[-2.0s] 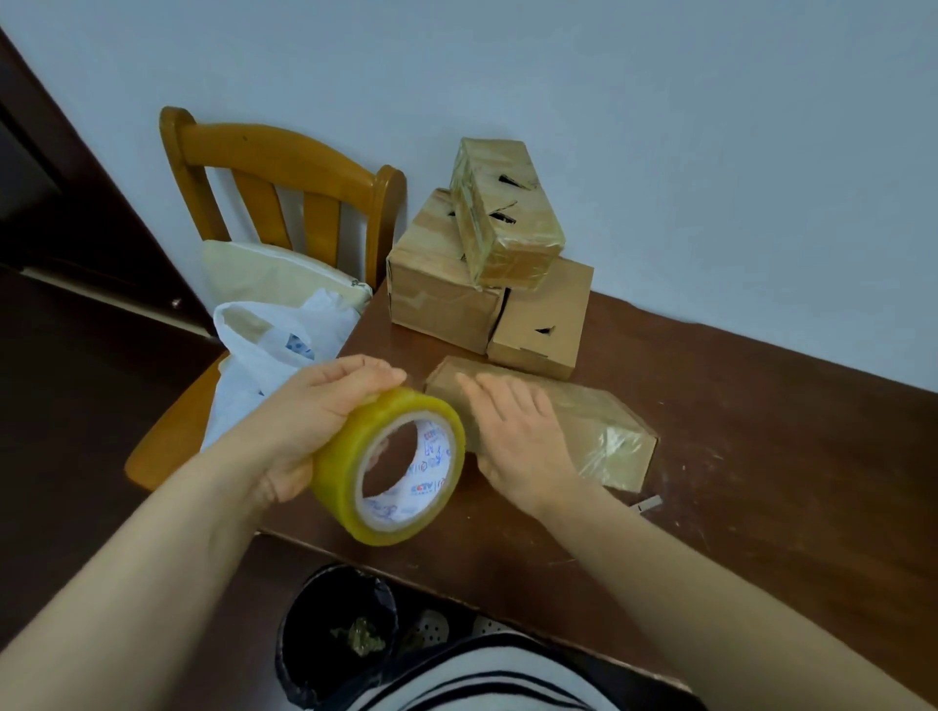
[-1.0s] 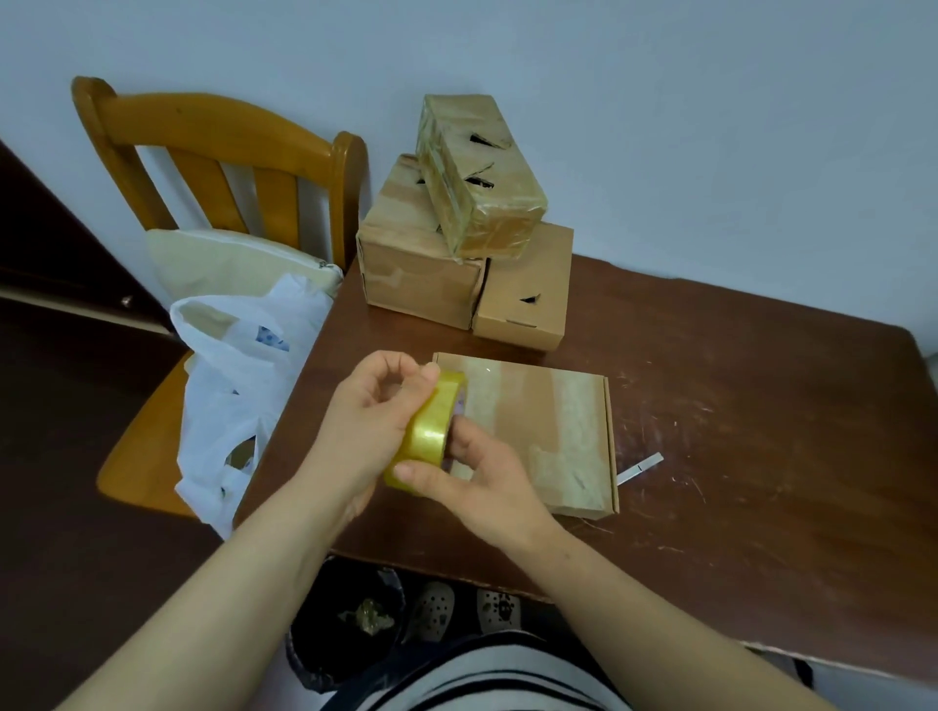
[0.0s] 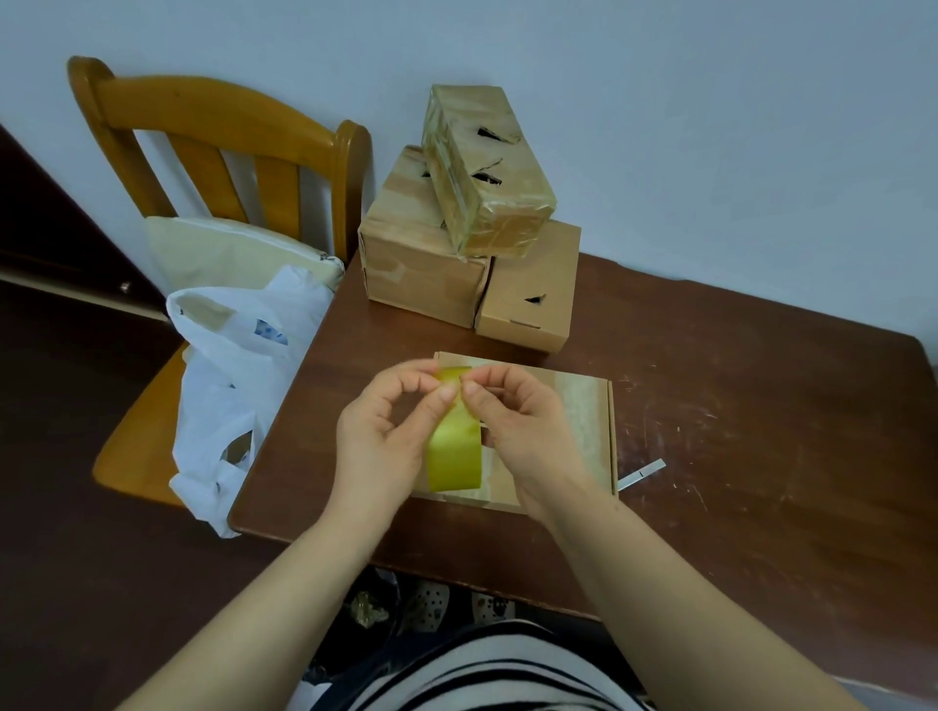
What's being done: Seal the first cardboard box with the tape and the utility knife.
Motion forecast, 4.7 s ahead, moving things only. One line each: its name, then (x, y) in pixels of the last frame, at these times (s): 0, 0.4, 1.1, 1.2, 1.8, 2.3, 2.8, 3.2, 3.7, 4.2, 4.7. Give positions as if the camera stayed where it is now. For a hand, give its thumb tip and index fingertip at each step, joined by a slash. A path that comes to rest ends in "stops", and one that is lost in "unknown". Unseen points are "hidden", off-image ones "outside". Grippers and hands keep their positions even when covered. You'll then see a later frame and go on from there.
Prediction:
yellowish packing tape roll: (454, 432) (471, 420) (471, 417) (470, 417) (474, 417) (473, 417) (413, 402) (318, 415) (328, 423) stops
wide flat taped cardboard box: (520, 432) (520, 432) (520, 432) (520, 432) (520, 432) (520, 432) (520, 432) (520, 432) (527, 422) (749, 406) (900, 384)
left hand: (451, 389)/(446, 393) (468, 398)/(466, 412) (473, 388)/(467, 404) (466, 390)/(469, 402) (462, 409)/(467, 351) (466, 394)/(463, 391) (435, 413)/(385, 349) (360, 432)/(344, 380) (445, 426)/(425, 411) (662, 380)/(640, 344) (810, 371)/(773, 350)
right hand: (460, 386)/(459, 386) (473, 396)/(478, 403) (479, 402)/(479, 387) (477, 400)/(478, 393) (487, 388)/(482, 384) (478, 389)/(477, 379) (452, 371)/(425, 338) (570, 429)/(584, 402) (617, 434)/(605, 448) (790, 479)/(786, 463) outside

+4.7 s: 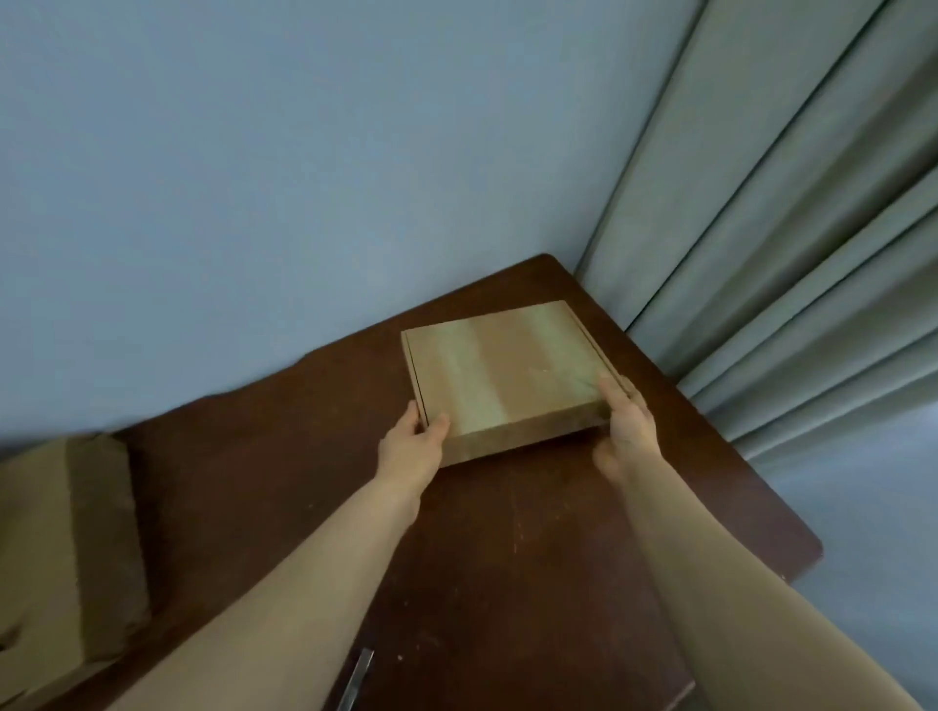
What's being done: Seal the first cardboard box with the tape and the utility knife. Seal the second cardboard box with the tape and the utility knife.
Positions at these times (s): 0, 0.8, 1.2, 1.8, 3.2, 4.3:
wide flat taped cardboard box: (509, 378) (533, 291) (531, 296) (541, 287) (517, 307) (517, 307)
narrow taped cardboard box with tears: outside outside outside outside outside (141, 709)
left hand: (441, 408)/(412, 392) (497, 381)/(476, 343) (502, 374)/(459, 357) (500, 337)/(468, 332) outside outside
right hand: (593, 375)/(613, 377) (549, 348)/(579, 312) (584, 360)/(611, 337) (613, 293)/(617, 281) (123, 492)/(72, 500) (246, 662)/(230, 640)

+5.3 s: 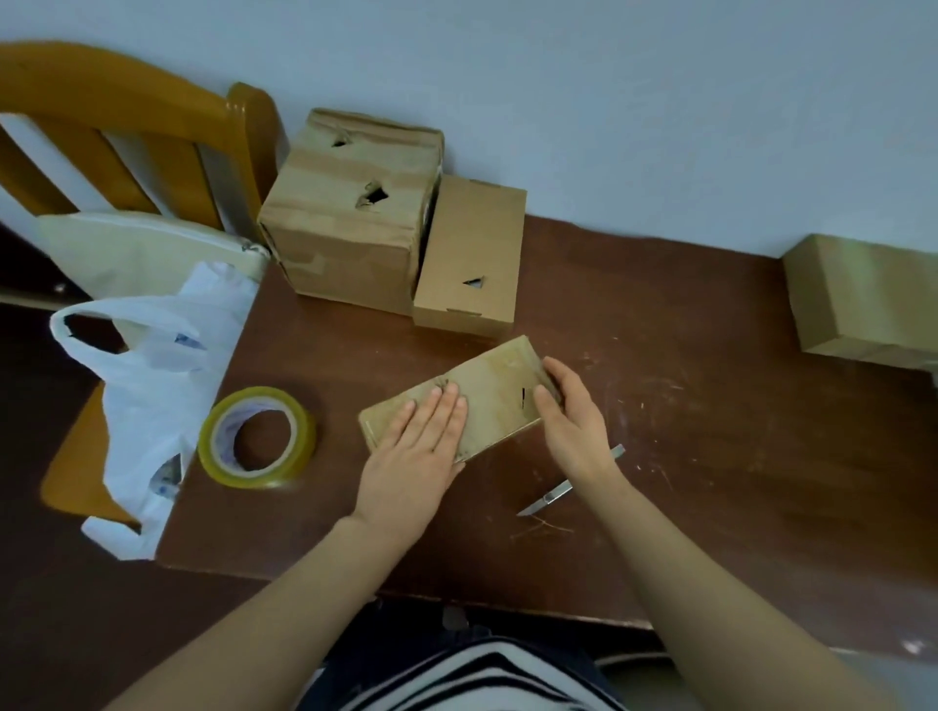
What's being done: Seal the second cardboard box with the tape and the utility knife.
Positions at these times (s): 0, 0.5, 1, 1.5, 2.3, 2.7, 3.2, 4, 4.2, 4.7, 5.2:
narrow taped cardboard box with tears: (459, 405) (457, 407) (463, 407) (465, 407) (475, 410) (480, 409) (492, 416) (501, 413) stops
slim metal utility knife: (570, 484) (570, 484) (570, 484) (570, 484) (570, 484) (569, 485) (590, 471) (533, 457) (527, 455) (530, 481) (557, 481)
left hand: (460, 475)/(452, 406) (452, 477)/(452, 407) (458, 462)/(459, 412) (462, 466)/(467, 413) (475, 474)/(410, 367) (481, 471)/(412, 365) (485, 481)/(427, 377) (501, 491)/(449, 390) (502, 493)/(451, 395) (507, 486)/(450, 392) (514, 482)/(442, 387)
right hand: (538, 386)/(543, 355) (529, 402)/(530, 397) (524, 402)/(542, 396) (523, 402)/(544, 396) (530, 386)/(539, 362) (584, 502)/(555, 468) (588, 471)/(568, 463) (548, 467)/(552, 477) (542, 479)/(540, 482) (524, 468)/(526, 491) (538, 469)/(512, 459)

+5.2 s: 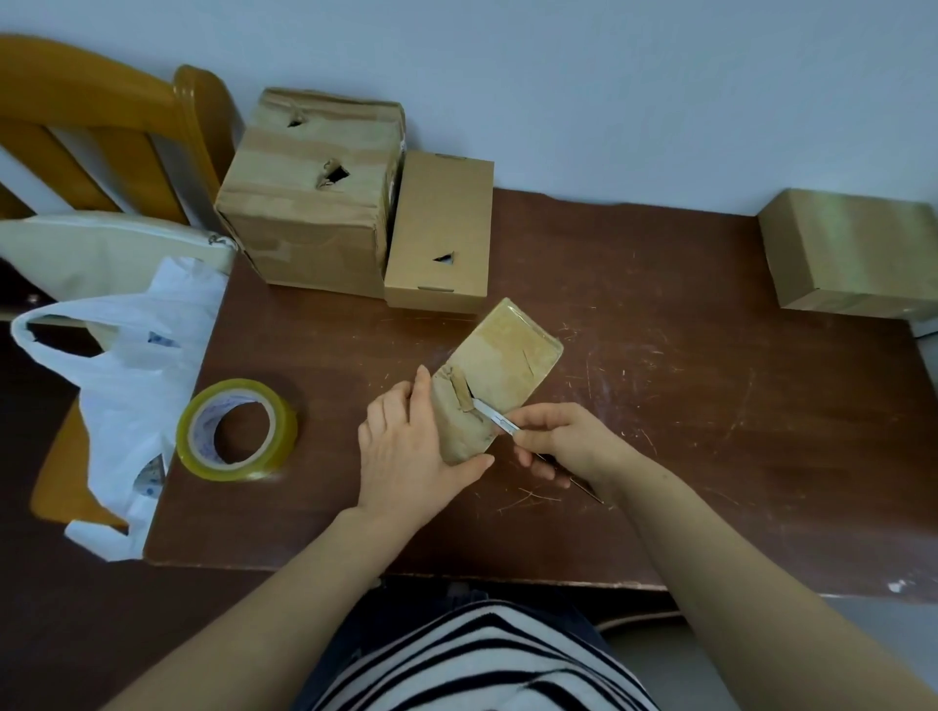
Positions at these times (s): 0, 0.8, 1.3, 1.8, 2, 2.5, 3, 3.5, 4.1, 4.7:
yellowish packing tape roll: (237, 430) (237, 430) (237, 430) (237, 430) (237, 430) (237, 430) (237, 430) (237, 430) (240, 411) (366, 353)
narrow taped cardboard box with tears: (479, 386) (475, 399) (472, 399) (472, 398) (471, 398) (467, 396) (468, 399) (459, 401) stops
slim metal utility knife: (536, 449) (600, 424) (599, 438) (599, 438) (599, 438) (599, 438) (631, 422) (660, 414) stops
left hand: (494, 454)/(417, 365) (441, 407)/(448, 388) (432, 421)/(448, 395) (452, 418)/(460, 382) (449, 424)/(459, 387) (456, 438)/(455, 389) (470, 452)/(459, 395) (404, 422)/(393, 373) (268, 429)/(253, 421) (289, 338)/(304, 248)
right hand: (518, 439)/(491, 431) (603, 437)/(601, 409) (492, 383)/(523, 357) (494, 381)/(521, 355) (493, 381)/(517, 357) (527, 378)/(552, 359) (640, 440)/(640, 421) (635, 404)/(653, 382) (448, 351)/(423, 318) (344, 394)/(356, 386)

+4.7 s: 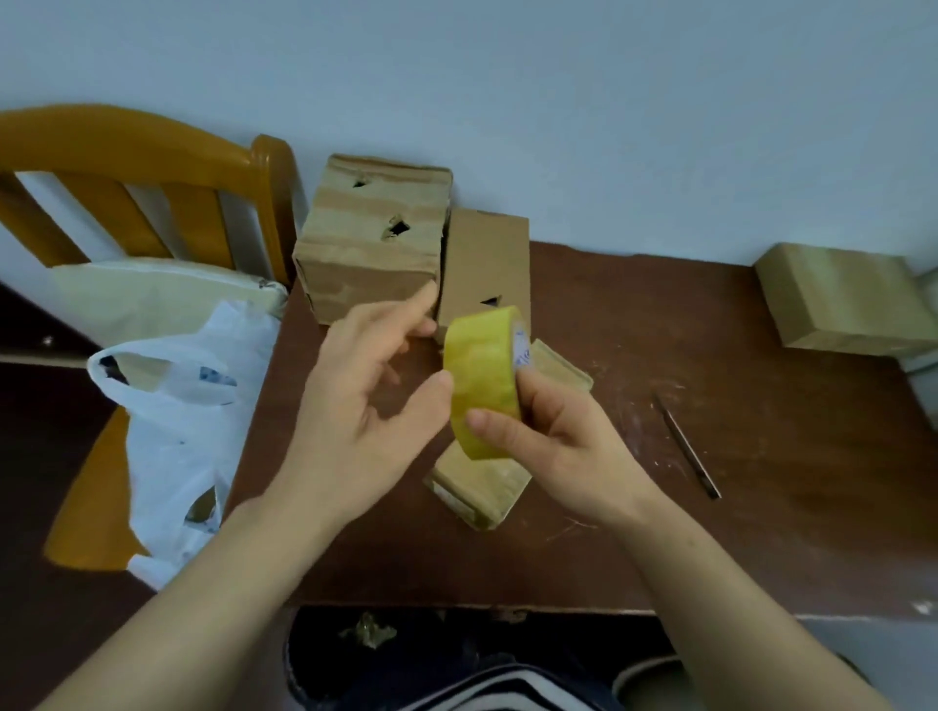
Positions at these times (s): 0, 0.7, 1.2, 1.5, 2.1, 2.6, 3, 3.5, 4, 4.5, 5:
yellowish packing tape roll: (487, 383) (636, 526) (663, 526) (645, 512) (719, 520) (894, 595) outside (899, 565) (857, 550) stops
slim metal utility knife: (687, 447) (687, 447) (687, 447) (687, 447) (687, 447) (687, 447) (687, 447) (687, 447) (687, 447) (673, 441) (699, 544)
left hand: (445, 367)/(450, 294) (543, 395)/(555, 405) (485, 377)/(488, 381) (476, 386)/(477, 391) (562, 366)/(565, 370) (650, 432)/(653, 440) (620, 458)/(624, 465) (592, 479)/(603, 488) (586, 484)/(581, 489) (606, 477)/(606, 491) (603, 479)/(609, 500)
right hand: (472, 418)/(463, 414) (586, 505)/(566, 490) (610, 475)/(617, 500) (584, 462)/(605, 495) (668, 473)/(677, 521) (809, 555)/(834, 588) (858, 531)/(865, 562) (783, 527)/(778, 520) (718, 537)/(706, 516) (695, 448)/(691, 428) (705, 524)/(696, 533)

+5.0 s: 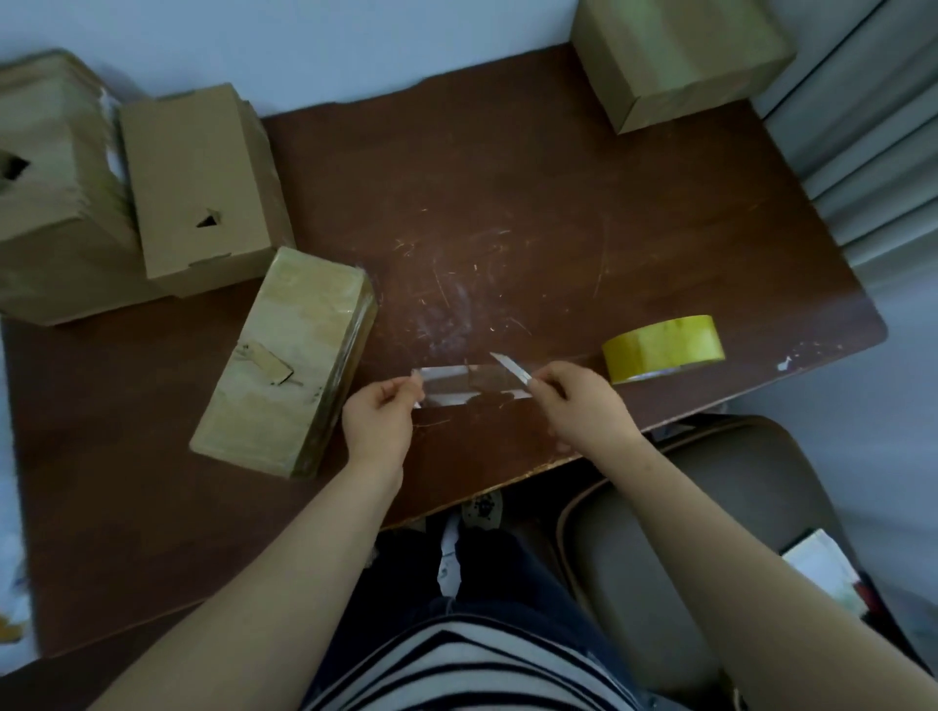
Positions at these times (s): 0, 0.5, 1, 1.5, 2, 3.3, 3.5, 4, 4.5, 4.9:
slim metal utility knife: (550, 391) (534, 402) (515, 442) (525, 437) (534, 432) (534, 432) (534, 432) (534, 432) hidden hidden
strip of clear tape: hidden hidden (414, 376) (388, 409) (276, 398) (245, 361) (254, 364) (276, 360) (268, 361) (273, 368)
left hand: (417, 372)/(425, 392) (423, 370)/(425, 380) (377, 348)/(385, 354) (372, 391)/(375, 407) (241, 361)/(239, 368) (224, 406)/(222, 415) (236, 411)/(233, 416) (229, 333)/(231, 340) (223, 334)/(223, 342) (233, 334)/(230, 343)
right hand: (531, 376)/(527, 388) (529, 398)/(520, 380) (501, 425)/(495, 410) (440, 342)/(390, 372) (315, 401)/(326, 399) (258, 317)/(262, 319) (263, 315)/(273, 317) (314, 373)/(321, 375) (296, 365)/(309, 367) (299, 370)/(313, 368)

